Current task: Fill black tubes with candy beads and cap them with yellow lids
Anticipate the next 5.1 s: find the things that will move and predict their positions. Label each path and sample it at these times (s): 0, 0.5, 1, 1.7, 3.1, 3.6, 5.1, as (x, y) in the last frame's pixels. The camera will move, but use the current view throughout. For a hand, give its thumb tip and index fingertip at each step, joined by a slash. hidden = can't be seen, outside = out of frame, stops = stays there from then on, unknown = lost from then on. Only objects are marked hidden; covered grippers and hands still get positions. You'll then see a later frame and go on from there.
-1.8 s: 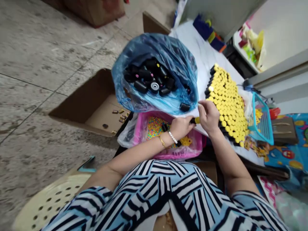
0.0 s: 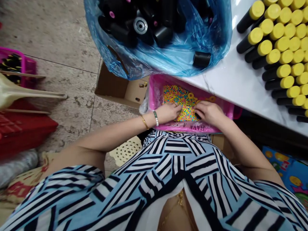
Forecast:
black tube: (177, 107) (177, 108) (177, 108) (179, 108) (180, 112) (182, 116) (180, 112)
yellow lid: hidden hidden hidden (196, 107) (187, 123) (182, 123) hidden
left hand: (179, 112)/(177, 112) (176, 111)/(179, 105) (177, 114)/(178, 114) (177, 111)/(182, 106) (178, 116)/(183, 110) (180, 116)/(185, 114) (177, 115)/(183, 109)
right hand: (196, 111)/(194, 110) (189, 100)/(187, 98) (191, 105)/(190, 104) (199, 109)/(194, 105) (186, 125)/(183, 120) (182, 124)/(177, 117) (200, 113)/(202, 110)

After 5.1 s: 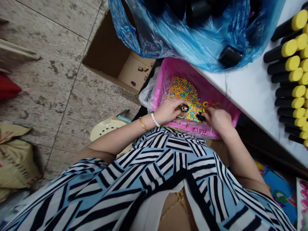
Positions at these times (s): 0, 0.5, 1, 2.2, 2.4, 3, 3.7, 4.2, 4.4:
black tube: (183, 108) (187, 108) (241, 87) (240, 90) (240, 90) (250, 92) (249, 91) (252, 88) (249, 89)
yellow lid: hidden hidden (208, 114) (258, 89) (257, 89) (259, 91) (256, 90) (259, 88) (255, 89)
left hand: (180, 110)/(188, 105) (183, 111)/(190, 105) (237, 90)/(249, 83) (242, 92)/(244, 87) (241, 91)/(244, 87) (260, 89)/(254, 100) (262, 82)/(254, 95) (260, 88)/(254, 99) (252, 96)/(253, 101)
right hand: (203, 113)/(205, 111) (206, 110)/(205, 108) (212, 115)/(208, 111) (255, 93)/(259, 80) (253, 92)/(259, 80) (257, 93)/(260, 79) (253, 94)/(258, 79) (267, 95)/(264, 85) (259, 84)/(255, 82)

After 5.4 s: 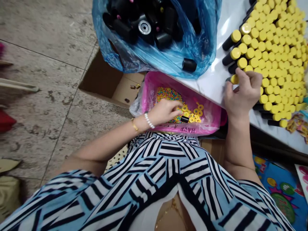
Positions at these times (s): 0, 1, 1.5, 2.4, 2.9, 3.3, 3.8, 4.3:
yellow lid: (235, 79) (242, 75) stops
black tube: (185, 119) (185, 119) (180, 119) (167, 115) (204, 90) (204, 83) (203, 84) (206, 85)
yellow lid: hidden hidden hidden hidden hidden (222, 86) (207, 73) (209, 72)
left hand: (183, 112)/(183, 107) (163, 133)/(168, 127) (160, 115)/(160, 112) (167, 116)/(170, 111) (199, 92)/(205, 85) (203, 88)/(206, 79) (206, 87)/(207, 82) (213, 76)/(207, 91)
right hand: (229, 83)/(236, 69) (184, 108)/(184, 106) (182, 118)/(180, 117) (183, 109)/(180, 105) unknown

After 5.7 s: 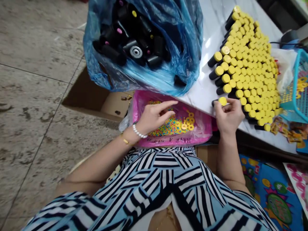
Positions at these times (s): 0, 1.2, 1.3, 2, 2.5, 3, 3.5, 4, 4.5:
yellow lid: (223, 101) (229, 99) stops
blue plastic bag: (143, 42) (143, 42) (143, 42) (143, 42) (152, 41) (152, 29) (157, 21) (151, 23) (151, 21)
small pink cap: hidden hidden hidden (170, 119) (174, 95) (187, 84) (201, 94) (204, 93) (204, 91)
black tube with shiny ringed base: hidden hidden hidden hidden hidden (128, 46) (152, 69) (137, 84) (158, 104)
left hand: (174, 112)/(176, 102) (169, 72)/(171, 61) (159, 65)/(159, 52) (147, 75)/(156, 67) (69, 15)/(88, 35) (128, 34)/(138, 50) (156, 77)/(150, 63) (146, 94)/(136, 76) (161, 114)/(155, 98)
right hand: (216, 100)/(224, 98) (181, 113)/(178, 113) (181, 113)/(178, 113) (173, 119)/(171, 118) (175, 98)/(173, 90) (187, 87)/(188, 81) (201, 97)/(203, 93) (201, 96)/(204, 87) (191, 106)/(190, 98)

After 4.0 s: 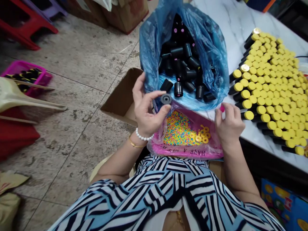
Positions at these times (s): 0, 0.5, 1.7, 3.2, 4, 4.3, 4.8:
blue plastic bag: (184, 55) (183, 52) (183, 52) (183, 52) (181, 59) (183, 57) (196, 58)
black tube with shiny ringed base: (166, 99) (182, 117) hidden hidden hidden hidden hidden
bunch of black tubes: (183, 64) (183, 64) (184, 69) (186, 120) (179, 126) stops
left hand: (173, 107)/(166, 93) (183, 126)/(181, 112) (177, 47)/(171, 42) (197, 68)/(192, 61) (121, 39)/(138, 45) (138, 35)/(152, 37) (193, 9)/(185, 32)
right hand: (219, 111)/(223, 102) (210, 120)/(210, 112) (190, 87)/(196, 76) (194, 81)/(197, 63) (189, 124)/(187, 121) (206, 100)/(202, 91) (201, 90)/(196, 85)

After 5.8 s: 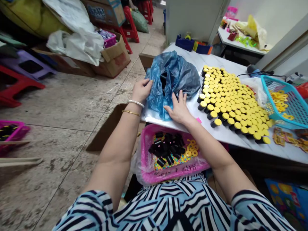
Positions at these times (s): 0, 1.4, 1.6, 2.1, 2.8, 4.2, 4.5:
blue plastic bag: (171, 82) (167, 111) stops
small pink cap: (199, 121) (186, 153) (185, 159) hidden hidden (183, 160) (183, 160)
black tube with pink center: hidden hidden hidden (165, 157) (172, 161) (194, 112) (194, 112)
left hand: (154, 81)/(155, 86) (171, 158)/(171, 157) (167, 155)/(168, 151) (163, 161)/(164, 155) (172, 165)/(173, 157) (173, 153)/(174, 150) (170, 162)/(171, 155)
right hand: (163, 107)/(172, 93) (184, 155)/(180, 152) (184, 160)/(180, 159) (176, 161)/(176, 162) (176, 160)/(173, 159) (187, 130)/(189, 117) (179, 149)/(174, 147)

